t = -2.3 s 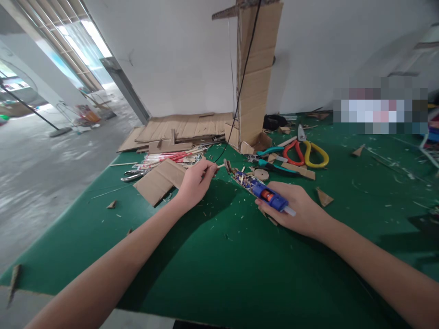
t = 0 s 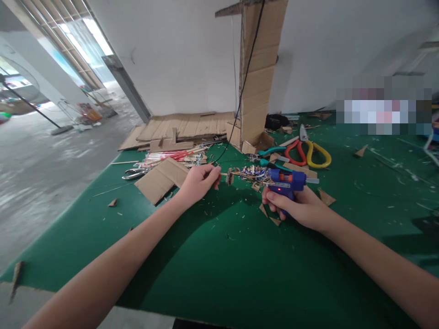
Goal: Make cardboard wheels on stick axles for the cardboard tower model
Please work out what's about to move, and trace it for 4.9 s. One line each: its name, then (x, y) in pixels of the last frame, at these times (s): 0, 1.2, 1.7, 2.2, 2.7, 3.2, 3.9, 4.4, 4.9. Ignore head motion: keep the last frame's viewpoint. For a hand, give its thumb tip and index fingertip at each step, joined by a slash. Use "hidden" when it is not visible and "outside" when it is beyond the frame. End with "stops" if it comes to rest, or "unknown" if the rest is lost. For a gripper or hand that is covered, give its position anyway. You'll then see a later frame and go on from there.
blue hot glue gun: (283, 180) (281, 178) (280, 179) (279, 179) (279, 180) (280, 180) (297, 165) (282, 169) (281, 172)
cardboard wheel on stick axle: (229, 176) (230, 166) (230, 173) (229, 175) (229, 175) (228, 175) (233, 175) (248, 183) (251, 184)
left hand: (221, 168)/(218, 184) (223, 171)/(222, 178) (223, 172)/(223, 173) (223, 170)/(222, 176) (222, 169)/(221, 178) (222, 167)/(219, 177) (223, 168)/(222, 176) (239, 182)/(234, 185) (243, 185)/(237, 187)
right hand: (261, 194)/(263, 198) (263, 191)/(264, 197) (262, 191)/(264, 199) (262, 194)/(264, 200) (262, 195)/(264, 201) (262, 195)/(263, 201) (275, 169)/(272, 169) (252, 189)/(256, 175) (253, 193)/(256, 181)

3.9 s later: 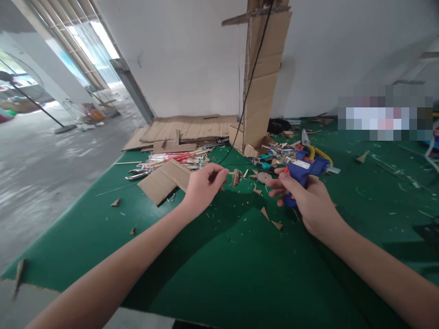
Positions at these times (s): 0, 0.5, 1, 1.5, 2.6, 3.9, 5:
blue hot glue gun: (300, 170) (286, 174) (284, 176) (283, 179) (297, 175) (290, 177) (274, 189)
cardboard wheel on stick axle: (236, 178) (252, 186) (254, 188) (254, 189) (230, 169) (235, 174) (237, 176)
left hand: (227, 171)/(225, 178) (242, 185)/(237, 188) (246, 188)/(240, 191) (245, 189)/(241, 191) (223, 170)/(224, 174) (228, 172)/(228, 178) (229, 175)/(227, 182)
right hand: (278, 173)/(275, 173) (255, 193)/(259, 179) (256, 196)/(259, 184) (254, 198)/(260, 185) (285, 185)/(271, 191) (278, 186)/(266, 195) (264, 201)/(277, 207)

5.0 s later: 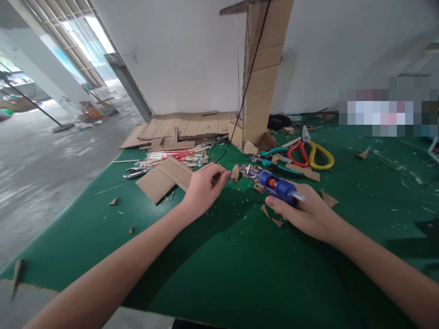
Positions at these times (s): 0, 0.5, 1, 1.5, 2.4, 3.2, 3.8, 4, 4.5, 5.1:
blue hot glue gun: (274, 186) (278, 180) (280, 173) (279, 173) (276, 175) (276, 176) (276, 177) (275, 177) (278, 176) (282, 172)
cardboard wheel on stick axle: (236, 173) (236, 172) (237, 170) (236, 169) (232, 172) (226, 172) (225, 172) (225, 173) (226, 174) (225, 169)
left hand: (228, 172)/(226, 179) (229, 173)/(230, 176) (234, 183)/(235, 164) (230, 180)/(237, 163) (227, 179)/(236, 170) (224, 177)/(230, 171) (224, 176)/(228, 169) (225, 177)/(229, 169) (228, 179)/(231, 173) (226, 173)/(228, 166)
right hand: (264, 198)/(278, 204) (266, 194)/(273, 203) (270, 180)/(267, 195) (269, 177)/(261, 189) (270, 176)/(255, 189) (267, 179)/(255, 192) (268, 180)/(256, 194) (268, 182)/(256, 194) (272, 180)/(257, 194) (278, 174)/(264, 191)

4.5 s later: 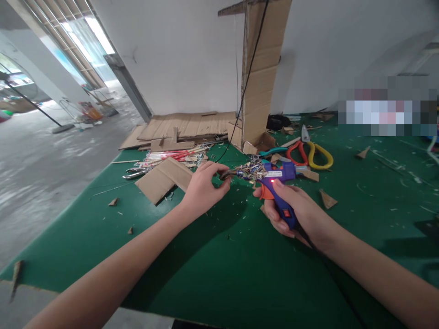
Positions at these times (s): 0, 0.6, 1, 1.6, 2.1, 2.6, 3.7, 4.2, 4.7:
cardboard wheel on stick axle: (225, 175) (224, 169) (221, 164) (226, 165) (231, 165) (241, 171) (256, 174) (246, 187) (241, 191)
left hand: (227, 179)/(230, 173) (225, 173)/(227, 167) (221, 168)/(222, 160) (222, 173)/(225, 161) (228, 178)/(231, 162) (232, 187)/(243, 170) (219, 171)/(220, 174) (215, 174)/(225, 152) (238, 196)/(247, 171)
right hand: (270, 180)/(256, 194) (277, 174)/(263, 191) (271, 180)/(260, 193) (284, 181)/(284, 166) (279, 185)/(285, 171) (266, 175)/(264, 161) (260, 174)/(258, 159) (256, 190)/(249, 170) (253, 195)/(242, 178)

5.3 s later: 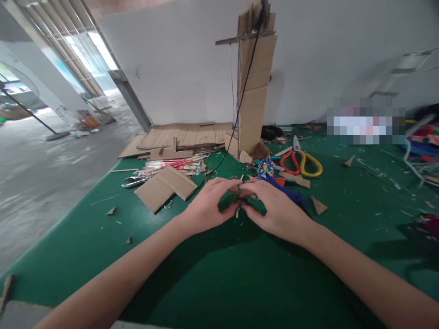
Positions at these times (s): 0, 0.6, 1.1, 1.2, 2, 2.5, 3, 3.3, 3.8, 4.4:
blue hot glue gun: (273, 183) (273, 183) (273, 183) (273, 183) (266, 182) (259, 185) (261, 201) stops
cardboard wheel on stick axle: (239, 200) (234, 194) (239, 199) (239, 201) (221, 176) (215, 168) (217, 171) stops
left hand: (234, 204)/(243, 183) (230, 198)/(236, 177) (238, 205)/(243, 182) (238, 206)/(243, 183) (222, 177)/(214, 165) (215, 172)/(207, 161) (217, 175)/(208, 160) (218, 176)/(210, 161) (218, 176)/(212, 163) (217, 174)/(212, 164)
right hand: (247, 205)/(237, 194) (247, 204)/(241, 180) (246, 203)/(242, 181) (247, 204)/(242, 181) (277, 188)/(272, 162) (265, 193)/(264, 181) (248, 208)/(256, 207) (248, 207)/(256, 209) (249, 207)/(255, 208) (243, 209)/(258, 208)

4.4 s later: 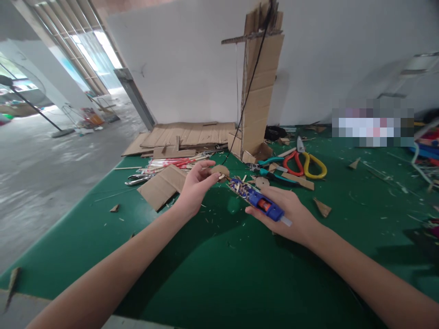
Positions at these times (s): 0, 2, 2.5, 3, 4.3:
blue hot glue gun: (263, 203) (357, 184) (363, 189) stops
cardboard wheel on stick axle: (220, 172) (229, 182) (231, 184) (226, 178) (236, 188)
cardboard disc with center hole: (262, 183) (262, 183) (262, 183) (241, 191) (259, 181)
left hand: (220, 174)/(215, 164) (227, 185)/(223, 169) (228, 188)/(227, 171) (225, 180)/(219, 165) (234, 191)/(232, 172)
right hand: (246, 209)/(261, 209) (358, 191)/(366, 190) (275, 199)/(270, 188) (249, 212)/(238, 197) (253, 212)/(250, 204)

